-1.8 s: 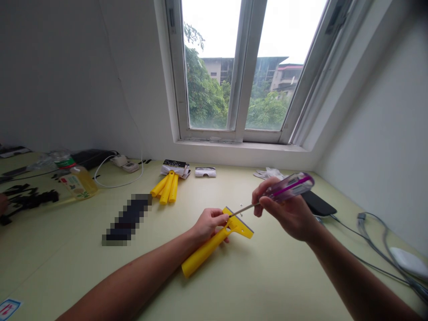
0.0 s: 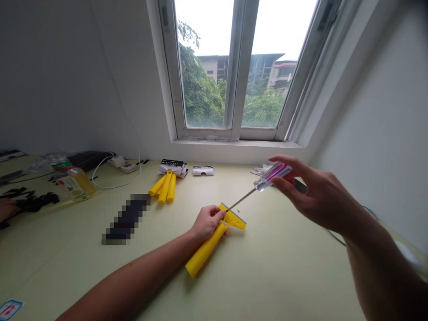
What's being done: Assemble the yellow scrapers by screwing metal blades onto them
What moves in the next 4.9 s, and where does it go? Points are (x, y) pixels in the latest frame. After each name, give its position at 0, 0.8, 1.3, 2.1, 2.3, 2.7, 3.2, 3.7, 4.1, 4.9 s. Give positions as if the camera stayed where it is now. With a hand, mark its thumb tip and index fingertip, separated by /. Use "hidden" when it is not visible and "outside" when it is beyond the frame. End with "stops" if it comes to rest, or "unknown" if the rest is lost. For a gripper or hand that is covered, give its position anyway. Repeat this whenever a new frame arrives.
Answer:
yellow scraper with metal blade: (214, 238) (212, 227) (204, 219) (202, 216) (203, 217) (202, 216) (202, 217) (200, 218) (201, 217) (205, 217)
purple-handled screwdriver: (260, 185) (253, 186) (245, 183) (243, 179) (246, 178) (242, 180) (242, 182) (243, 182) (237, 180) (239, 186)
left hand: (228, 211)/(225, 217) (222, 196)/(219, 203) (212, 190)/(211, 194) (209, 189)/(206, 191) stops
right hand: (276, 180)/(271, 163) (263, 175)/(264, 166) (262, 184)/(256, 165) (261, 179)/(258, 164) (263, 175)/(265, 163) (257, 179)/(258, 169) (258, 180)/(258, 168) (255, 182)/(259, 177) (256, 178)/(262, 177) (282, 180)/(287, 178)

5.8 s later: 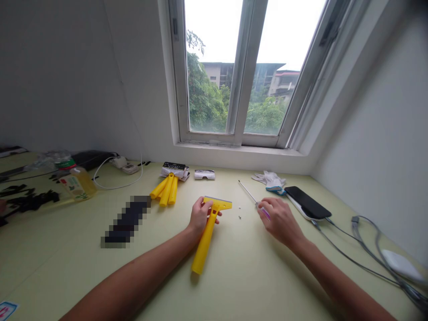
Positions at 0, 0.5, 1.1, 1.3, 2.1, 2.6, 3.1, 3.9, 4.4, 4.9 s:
yellow scraper with metal blade: (209, 232) (209, 232) (209, 240) (211, 229) (221, 234) (221, 233) (225, 229) (204, 225) (208, 232) (212, 238)
purple-handled screwdriver: (257, 202) (244, 186) stops
small metal screw: (239, 208) (239, 208) (240, 203) (244, 198) hidden hidden hidden hidden hidden hidden
small metal screw: (240, 217) (240, 217) (240, 217) (240, 217) hidden hidden hidden (237, 216) (238, 198) (233, 205)
left hand: (213, 201)/(210, 203) (210, 200)/(211, 203) (218, 211)/(218, 207) (220, 204)/(226, 200) (235, 234)/(228, 199) (236, 234)/(234, 207) (232, 233)/(233, 208) (221, 205)/(217, 207) (222, 214)/(220, 216) (230, 225)/(229, 219)
right hand: (260, 211)/(258, 210) (243, 207)/(242, 212) (241, 204)/(240, 208) (245, 201)/(241, 201) (234, 208)/(233, 212) (233, 208)/(232, 201) (234, 208)/(232, 203) (241, 216)/(239, 221) (243, 199)/(238, 201) (239, 206)/(236, 209)

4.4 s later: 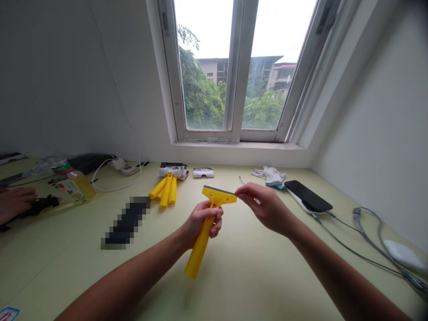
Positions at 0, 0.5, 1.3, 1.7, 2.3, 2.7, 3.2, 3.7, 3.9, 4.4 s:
yellow scraper with metal blade: (206, 230) (209, 236) (208, 237) (208, 238) (202, 226) (203, 228) (208, 236) stops
purple-handled screwdriver: (255, 198) (255, 198) (255, 198) (255, 198) (257, 197) (280, 172) (285, 189) (281, 190) (281, 191) (279, 187)
small metal screw: (235, 194) (230, 202) hidden hidden hidden hidden hidden hidden hidden hidden
left hand: (219, 212)/(218, 213) (227, 222)/(226, 216) (225, 220)/(223, 218) (225, 214)/(222, 218) (212, 206)/(213, 204) (212, 200)/(211, 207) (218, 206)/(216, 214) (219, 209)/(216, 216) stops
right hand: (240, 195)/(235, 198) (236, 203)/(234, 206) (233, 200)/(234, 198) (230, 202)/(230, 198) (263, 207)/(257, 192) (290, 166)/(292, 165) (313, 177)/(317, 172) (307, 180)/(310, 175) (304, 180)/(307, 175) (303, 171)/(306, 169)

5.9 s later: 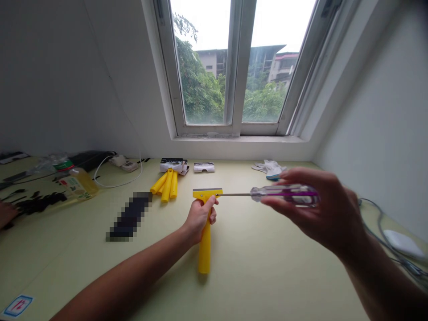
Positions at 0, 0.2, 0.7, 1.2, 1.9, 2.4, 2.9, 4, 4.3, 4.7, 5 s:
yellow scraper with metal blade: (206, 228) (205, 226) (203, 221) (199, 215) (199, 219) (202, 222) (201, 222) (200, 221) (197, 214) (201, 207) (202, 205)
purple-handled screwdriver: (264, 194) (259, 187) (262, 180) (254, 179) (252, 185) (258, 183) (255, 185) (254, 180) (258, 159) (259, 178) (253, 185)
left hand: (218, 196)/(216, 204) (216, 194)/(215, 200) (215, 191)/(213, 196) (209, 185)/(207, 191) (211, 188)/(210, 195) (213, 191)/(212, 197) (211, 193)/(210, 198) (213, 193)/(210, 198) (201, 188)/(197, 191) (203, 192)/(199, 184) (209, 190)/(201, 186)
right hand: (270, 197)/(276, 181) (275, 189)/(273, 172) (282, 180)/(276, 163) (273, 177)/(273, 162) (270, 185)/(266, 173) (274, 178)/(273, 167) (269, 177)/(270, 170) (265, 179)/(272, 176) (277, 165)/(283, 160) (264, 183)/(269, 182) (240, 197)/(243, 201)

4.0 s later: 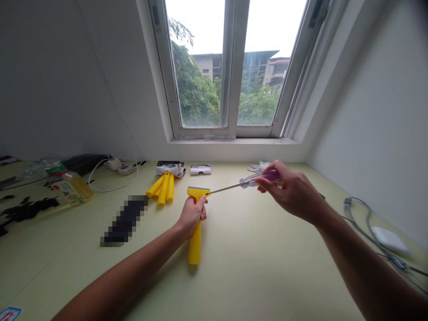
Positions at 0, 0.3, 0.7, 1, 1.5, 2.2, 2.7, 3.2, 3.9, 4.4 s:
yellow scraper with metal blade: (197, 224) (194, 216) (197, 210) (198, 208) (219, 193) (224, 187) (239, 166) (224, 183) (223, 192) (213, 204)
purple-handled screwdriver: (247, 182) (250, 161) (252, 180) (246, 185) stops
black and white cardboard sleeve: (201, 169) (201, 169) (201, 169) (201, 169) (201, 169) (205, 173) (221, 203) (228, 209) (226, 214) (211, 197)
left hand: (209, 195)/(206, 200) (197, 191)/(194, 194) (199, 194)/(195, 186) (205, 193)/(198, 189) (205, 179)/(205, 180) (205, 176)/(202, 172) (211, 211)/(219, 195) (217, 215)/(224, 200) (217, 207)/(214, 204) (206, 194)/(204, 195)
right hand: (258, 180)/(265, 177) (269, 167)/(275, 162) (259, 184)/(264, 183) (236, 199)/(238, 203) (214, 200)/(216, 206) (221, 191)/(222, 198) (234, 176)/(235, 173) (223, 196)/(221, 190) (222, 197)/(219, 194) (218, 201)/(215, 203)

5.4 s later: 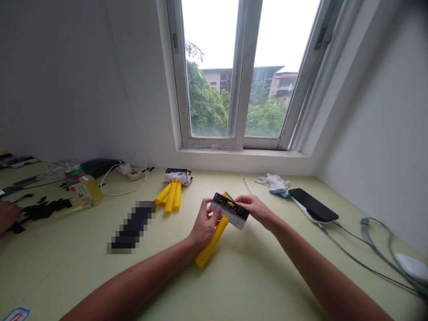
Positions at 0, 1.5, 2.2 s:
yellow scraper with metal blade: (217, 232) (209, 228) (179, 190)
black and white cardboard sleeve: (230, 210) (216, 199) (184, 171)
left hand: (220, 208)/(216, 204) (214, 199)/(210, 199) (184, 171)/(175, 164)
right hand: (234, 203)/(233, 206) (231, 202)/(228, 200) (229, 211)/(227, 207)

